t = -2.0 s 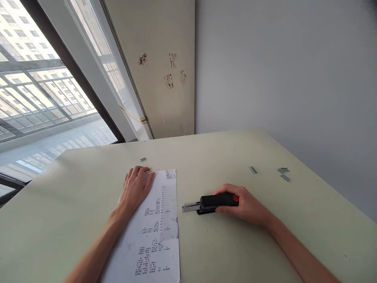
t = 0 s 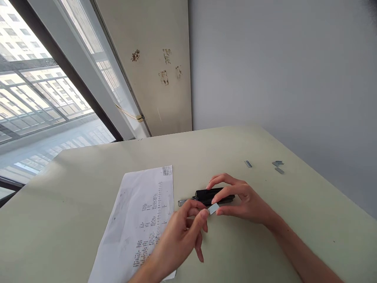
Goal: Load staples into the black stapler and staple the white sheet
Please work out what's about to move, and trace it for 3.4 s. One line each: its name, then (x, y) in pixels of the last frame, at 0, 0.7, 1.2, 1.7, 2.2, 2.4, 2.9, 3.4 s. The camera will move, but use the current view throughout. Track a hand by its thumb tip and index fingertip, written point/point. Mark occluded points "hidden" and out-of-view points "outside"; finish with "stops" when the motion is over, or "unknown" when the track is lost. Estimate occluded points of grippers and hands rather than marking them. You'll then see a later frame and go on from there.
black stapler: (211, 197) (211, 196) (211, 198) (211, 197) (211, 197) (211, 197) (211, 198) (214, 206)
silver strip of staples: (213, 208) (211, 209) (183, 201) (184, 201) (184, 202) (185, 202) (185, 206) hidden
white printed sheet: (141, 217) (141, 217) (141, 217) (141, 217) (141, 217) (141, 217) (141, 217) (155, 216)
left hand: (209, 210)/(208, 215) (208, 215)/(210, 207) (180, 203)/(180, 202) (180, 203)/(182, 203) (181, 204)/(180, 203) (184, 202)/(186, 203) (182, 209)/(183, 208) (204, 219)/(196, 212)
right hand: (215, 213)/(214, 208) (212, 214)/(213, 209) (209, 206)/(208, 197) (209, 205)/(207, 195) (210, 203)/(206, 194) (210, 203)/(206, 194) (216, 181)/(210, 190) (224, 172)/(210, 189)

